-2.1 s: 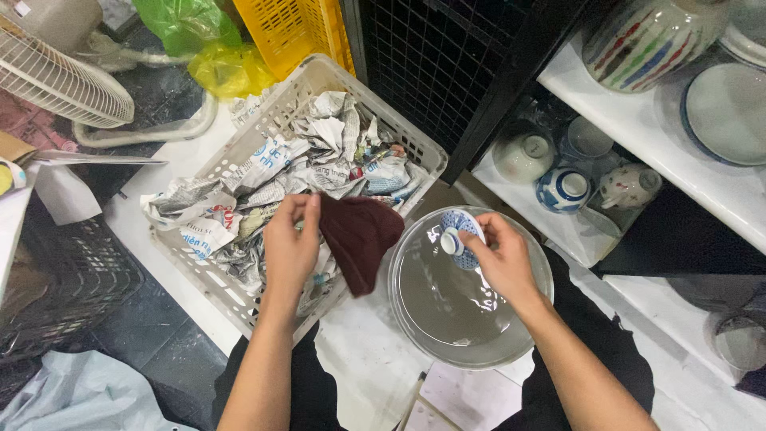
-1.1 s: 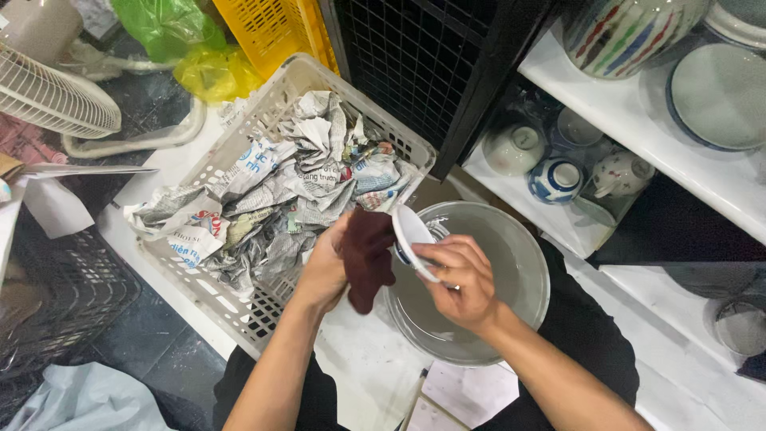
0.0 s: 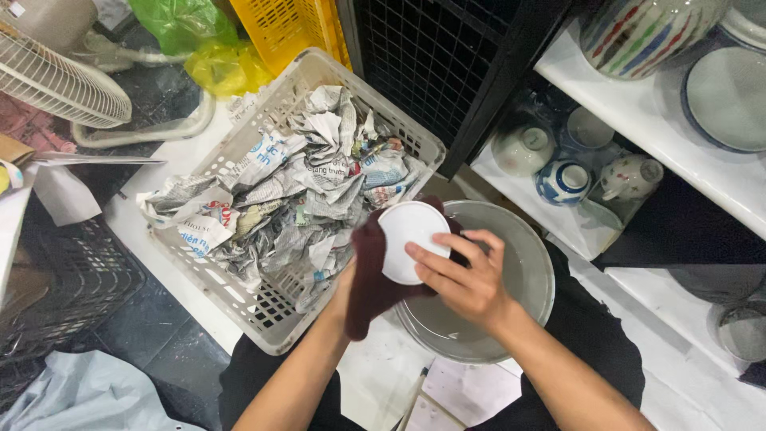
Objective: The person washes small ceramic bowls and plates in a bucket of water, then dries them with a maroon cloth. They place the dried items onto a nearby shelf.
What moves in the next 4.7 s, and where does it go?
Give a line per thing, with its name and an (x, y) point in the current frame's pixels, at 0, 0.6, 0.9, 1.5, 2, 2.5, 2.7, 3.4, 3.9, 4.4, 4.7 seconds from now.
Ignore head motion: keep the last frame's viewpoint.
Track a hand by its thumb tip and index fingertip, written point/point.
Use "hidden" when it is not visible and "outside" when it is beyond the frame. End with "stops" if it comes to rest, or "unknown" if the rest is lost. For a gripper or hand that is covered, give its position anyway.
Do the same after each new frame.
blue-and-white patterned ceramic lid: (413, 242) (414, 251) (408, 246) (415, 240) (432, 254) (426, 267) (426, 278) (419, 244) (433, 270) (430, 246) (433, 266)
maroon cloth: (373, 275) (390, 251) (413, 232) (409, 248) (412, 252) (413, 260) (413, 249) (411, 247) (421, 246) stops
left hand: (438, 288)/(415, 217) (400, 247)/(398, 223) (395, 237)/(394, 226) (400, 234)/(401, 223) (414, 261)/(415, 238) (410, 258)/(411, 248) (410, 250)/(410, 239) (403, 243)/(402, 223) (412, 250)/(418, 241) (411, 248)/(410, 233) (410, 250)/(416, 242)
right hand: (425, 271)/(420, 266) (457, 204)/(427, 223) (460, 206)/(446, 211) (452, 260)/(455, 243) (452, 238)/(449, 240) (427, 273)/(426, 240) (434, 253)/(428, 239) (426, 255)/(428, 225) (436, 247)/(442, 235) (445, 239)/(443, 227) (434, 259)/(435, 235)

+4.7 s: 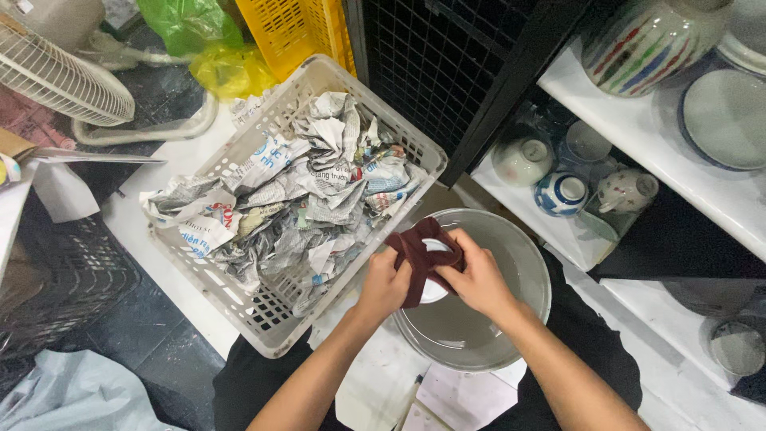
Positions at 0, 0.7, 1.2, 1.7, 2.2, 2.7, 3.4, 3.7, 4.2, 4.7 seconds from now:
blue-and-white patterned ceramic lid: (432, 271) (432, 261) (424, 245) (444, 289) (441, 271) (427, 247) (433, 297) (430, 253) (424, 247) (428, 298)
maroon cloth: (420, 255) (422, 253) (419, 257) (426, 269) (421, 254) (420, 269) (418, 278) (424, 273) (422, 268) (414, 281)
left hand: (410, 255)/(416, 247) (411, 247)/(418, 240) (404, 247)/(407, 243) (416, 271)/(406, 275) (414, 266)/(405, 255) (399, 254)/(406, 261) (408, 271)/(401, 278) (407, 262)/(416, 270) (399, 258)/(407, 267) (404, 271)/(402, 277)
right hand: (434, 264)/(435, 241) (444, 245)/(449, 244) (446, 241)/(443, 233) (447, 260)/(437, 257) (458, 254)/(443, 233) (447, 254)/(444, 245) (441, 278)/(430, 259) (453, 254)/(446, 250) (445, 253)/(439, 246) (431, 274)/(425, 268)

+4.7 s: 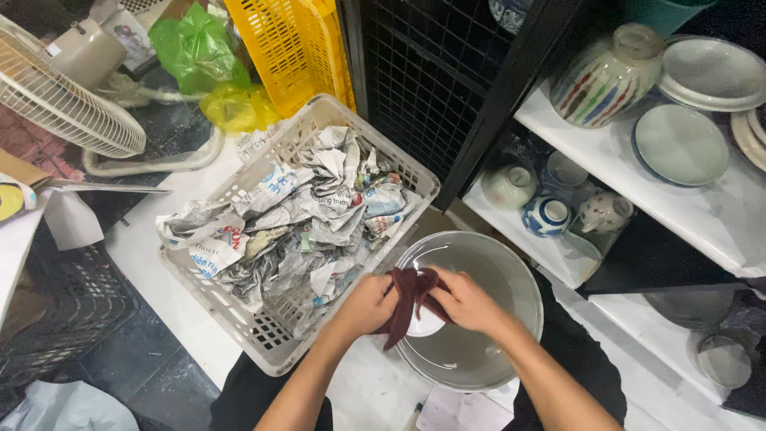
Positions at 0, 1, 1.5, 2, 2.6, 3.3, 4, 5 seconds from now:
blue-and-white patterned ceramic lid: (424, 311) (417, 256) (419, 267) (421, 267) (420, 274) (421, 268) (429, 270) (429, 260)
maroon cloth: (410, 295) (411, 277) (410, 278) (412, 278) (412, 287) (418, 288) (421, 277) (423, 285)
left hand: (401, 285)/(399, 292) (391, 263)/(397, 270) (393, 262)/(394, 271) (396, 264)/(402, 273) (398, 275)/(398, 284) (397, 275)/(409, 285) (404, 268)/(406, 277) (407, 276)/(408, 284)
right hand: (427, 288)/(421, 283) (434, 260)/(424, 254) (431, 267)/(426, 258) (439, 264)/(430, 259) (435, 275)/(430, 265) (440, 273)/(433, 264) (447, 267)/(438, 263) (431, 275)/(445, 258)

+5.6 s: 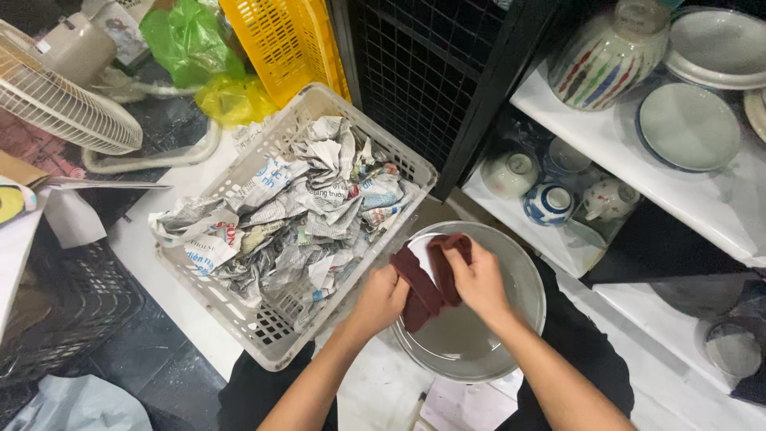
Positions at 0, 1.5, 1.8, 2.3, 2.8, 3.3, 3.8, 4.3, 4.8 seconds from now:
blue-and-white patterned ceramic lid: (427, 261) (436, 304) (442, 279) (446, 288) (443, 324) (449, 327) (431, 319) (449, 283) (483, 289)
maroon cloth: (429, 281) (408, 271) (417, 270) (431, 283) (418, 298) (427, 303) (395, 301) (441, 306) (472, 312)
left hand: (409, 274)/(410, 281) (413, 291)/(422, 277) (425, 295)/(425, 269) (425, 295)/(431, 272) (440, 315)/(438, 278) (427, 333)/(435, 308) (425, 327)/(418, 291) (432, 311)/(443, 298) (474, 309)/(468, 279)
right hand: (448, 250)/(444, 246) (443, 301)/(448, 274) (450, 295)/(452, 264) (450, 290)/(470, 288) (441, 333)/(443, 303) (450, 315)/(481, 314) (438, 334)/(439, 288) (470, 291)/(472, 281) (489, 300)/(488, 287)

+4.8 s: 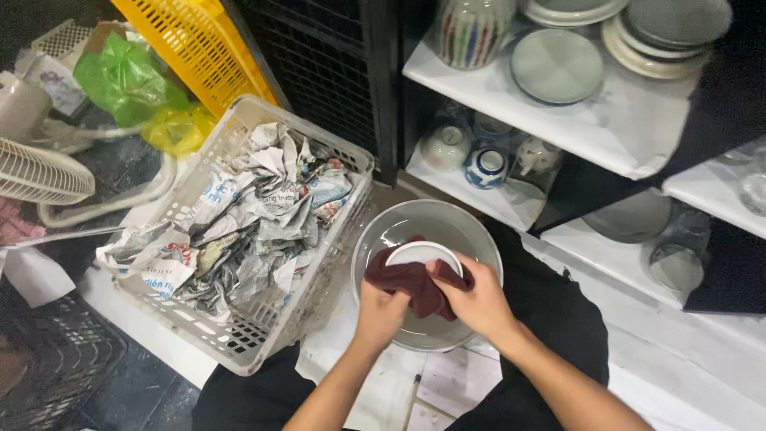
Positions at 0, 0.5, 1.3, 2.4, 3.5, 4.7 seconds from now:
blue-and-white patterned ceramic lid: (424, 261) (484, 273) (517, 304) (500, 172) outside hidden
maroon cloth: (416, 285) (462, 302) (521, 332) (478, 312) outside (744, 398)
left hand: (417, 282)/(410, 255) (458, 313)/(458, 275) (493, 319)/(500, 286) (509, 181)/(500, 157) outside outside
right hand: (429, 271)/(429, 259) (502, 282)/(495, 275) (536, 303)/(530, 310) (509, 277)/(495, 278) outside outside

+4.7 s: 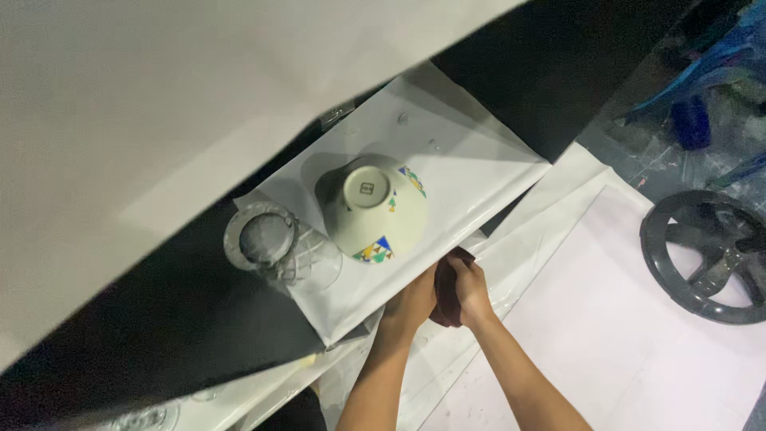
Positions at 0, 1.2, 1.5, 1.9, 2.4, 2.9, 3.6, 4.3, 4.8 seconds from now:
maroon cloth: (449, 289) outside outside outside outside outside stops
left hand: (426, 279)/(435, 244) outside outside outside outside outside outside outside outside
right hand: (454, 259)/(443, 258) outside outside outside outside outside outside outside outside

